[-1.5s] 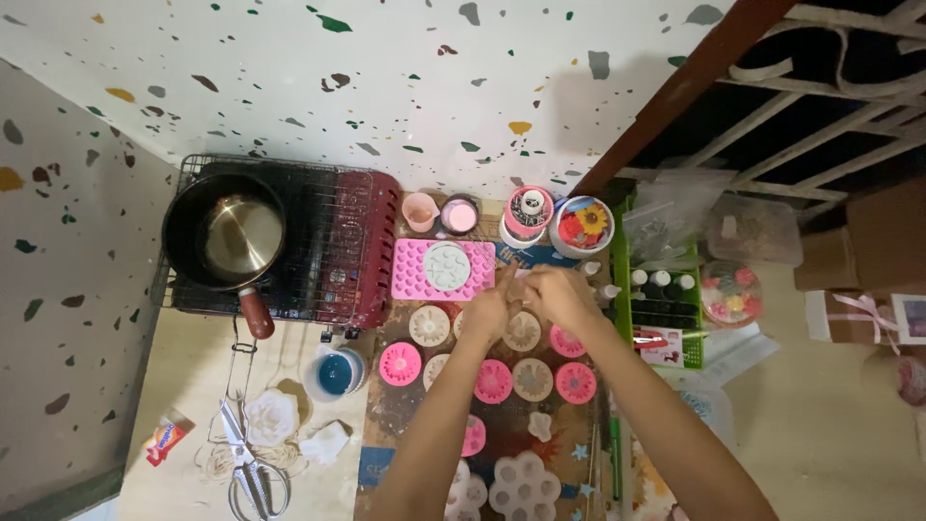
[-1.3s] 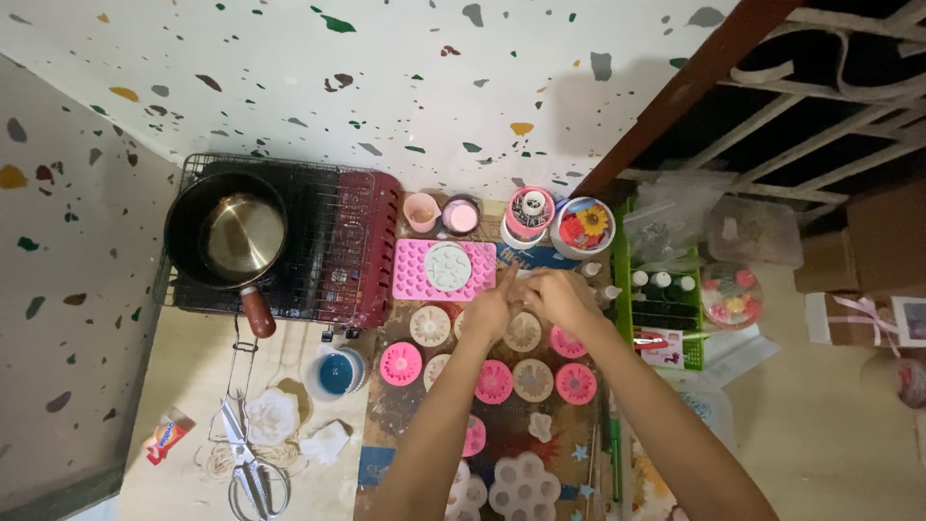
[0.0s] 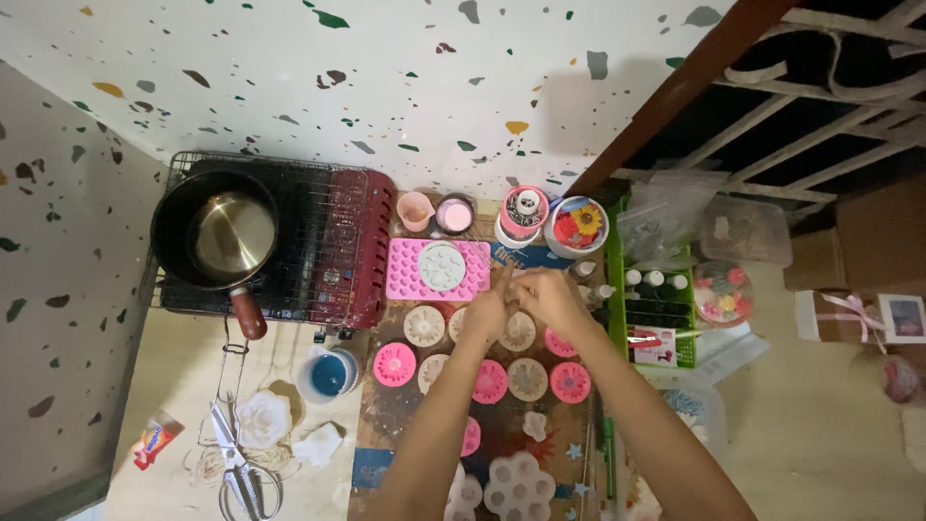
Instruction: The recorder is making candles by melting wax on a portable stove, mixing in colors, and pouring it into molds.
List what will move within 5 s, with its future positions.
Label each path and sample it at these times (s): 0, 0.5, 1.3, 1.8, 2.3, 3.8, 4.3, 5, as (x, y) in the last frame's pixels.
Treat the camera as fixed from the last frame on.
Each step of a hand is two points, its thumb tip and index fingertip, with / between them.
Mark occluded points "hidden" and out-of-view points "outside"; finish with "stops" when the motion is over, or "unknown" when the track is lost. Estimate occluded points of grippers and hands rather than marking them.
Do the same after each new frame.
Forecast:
thin stirring stick: hidden hidden hidden hidden hidden hidden (547, 306) (605, 421)
left hand: (519, 306)/(509, 261) (516, 306)/(510, 262) (516, 307)/(510, 263) (518, 305)/(511, 262) (521, 307)/(511, 261) (522, 304)/(511, 258) (518, 335)/(492, 285) (424, 490)/(421, 463)
right hand: (517, 289)/(515, 284) (517, 291)/(514, 287) (520, 289)/(520, 288) (518, 290)/(517, 289) (519, 287)/(518, 282) (525, 288)/(525, 286) (548, 315)/(546, 297) (636, 434)/(630, 427)

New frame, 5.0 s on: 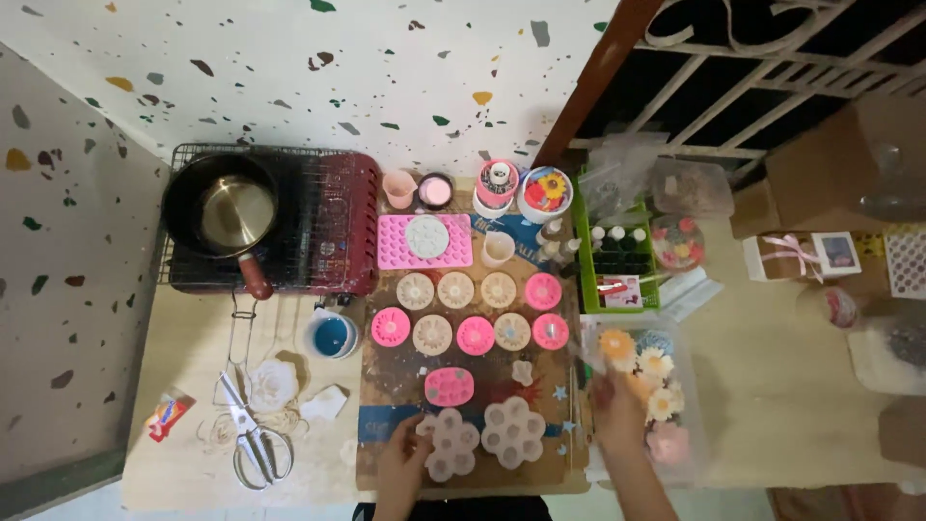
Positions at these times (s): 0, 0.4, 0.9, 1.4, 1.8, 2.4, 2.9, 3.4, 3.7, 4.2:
translucent measuring cup of blue wax: (330, 336) (330, 336) (330, 336) (322, 335) (350, 338) (449, 334) (435, 323) stops
thin stirring stick: (583, 355) (561, 389) (494, 390) (494, 390) (494, 390) hidden hidden hidden hidden hidden
left hand: (427, 440)/(422, 418) (418, 435)/(416, 417) (344, 391)/(311, 368) (340, 367)/(310, 333) (338, 373)/(307, 340) (346, 392)/(312, 358) (358, 421)/(331, 388) (363, 427)/(336, 391) stops
right hand: (615, 372)/(609, 368) (589, 415)/(583, 423) (347, 375)/(362, 346) (344, 355)/(354, 348) (389, 355)/(392, 344) (491, 343)/(485, 329) (475, 329)/(469, 312) stops

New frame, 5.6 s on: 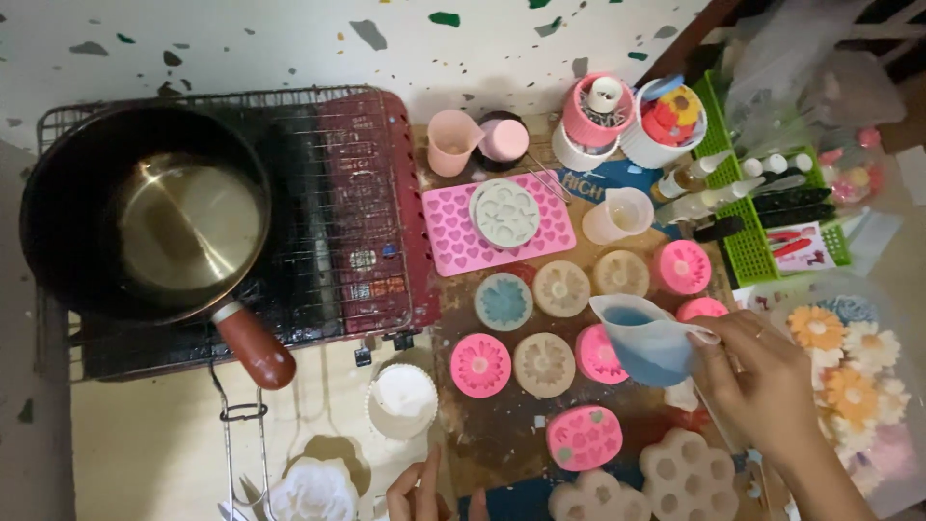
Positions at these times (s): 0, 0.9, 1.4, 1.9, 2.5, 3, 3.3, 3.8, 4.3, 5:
translucent measuring cup of blue wax: (645, 342) (652, 340) (649, 332) (652, 336) (656, 346) (660, 345) (666, 334) (712, 335) (705, 329) (705, 327)
left hand: (476, 494)/(435, 453) (521, 443)/(493, 396) (523, 443)/(502, 400) (525, 449)/(504, 402) (526, 447)/(505, 402) (531, 446)/(510, 401) (536, 445)/(514, 402) (550, 450)/(529, 403) (545, 451)/(525, 406) (543, 459)/(524, 409)
right hand: (700, 335)/(696, 321) (695, 331)/(694, 320) (692, 321)/(692, 311) (694, 327)/(692, 312) (698, 337)/(697, 320) (702, 336)/(703, 319) (717, 332)/(716, 321) (765, 329)/(764, 316) (749, 321)/(750, 306) (747, 317)/(747, 305)

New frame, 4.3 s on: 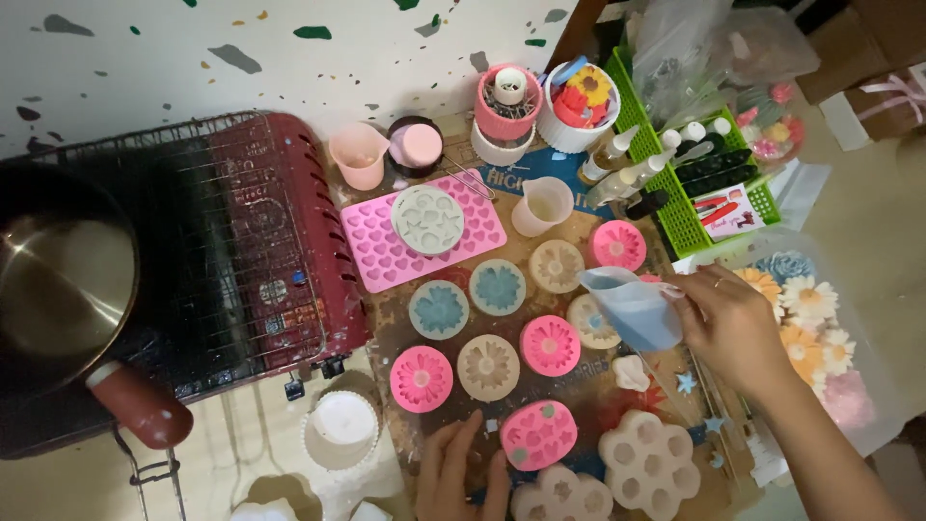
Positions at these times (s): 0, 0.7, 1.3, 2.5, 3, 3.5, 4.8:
translucent measuring cup of blue wax: (635, 310) (636, 308) (639, 314) (651, 307) (656, 297) (699, 298) (696, 310)
right hand: (675, 295)/(674, 280) (673, 292)/(671, 279) (680, 300)/(674, 281) (689, 292)/(685, 278) (697, 285)/(696, 273) (742, 283)/(746, 273) (733, 296)/(736, 286)

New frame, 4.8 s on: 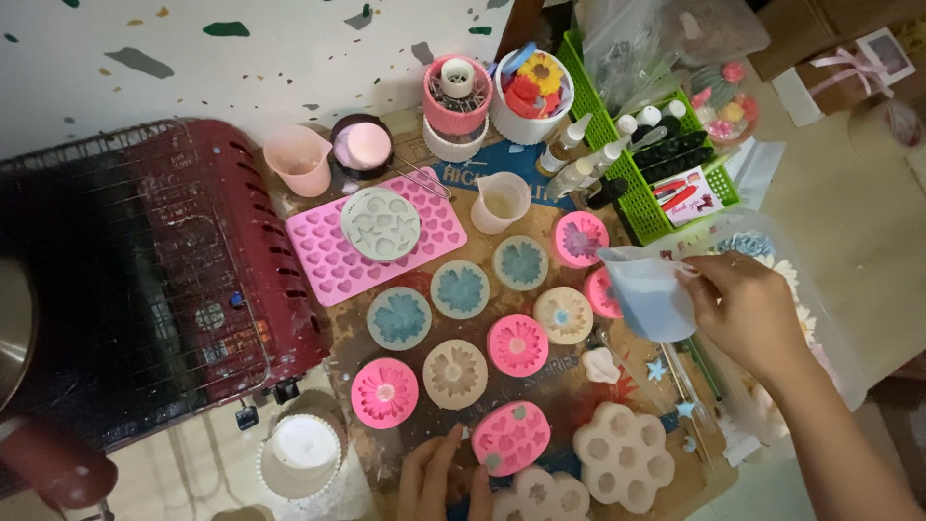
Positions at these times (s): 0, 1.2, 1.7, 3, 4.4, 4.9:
translucent measuring cup of blue wax: (651, 295) (665, 295) (673, 284) (514, 441) (459, 449) (471, 438)
left hand: (478, 472)/(455, 427) (483, 479)/(458, 431) (483, 480)/(458, 432) (369, 517)/(338, 484) outside/(342, 496) outside/(345, 495)
right hand: (685, 279)/(688, 269) (699, 276)/(703, 265) (712, 272)/(717, 261) (564, 419)/(556, 404) (495, 436)/(481, 416) (508, 422)/(498, 405)

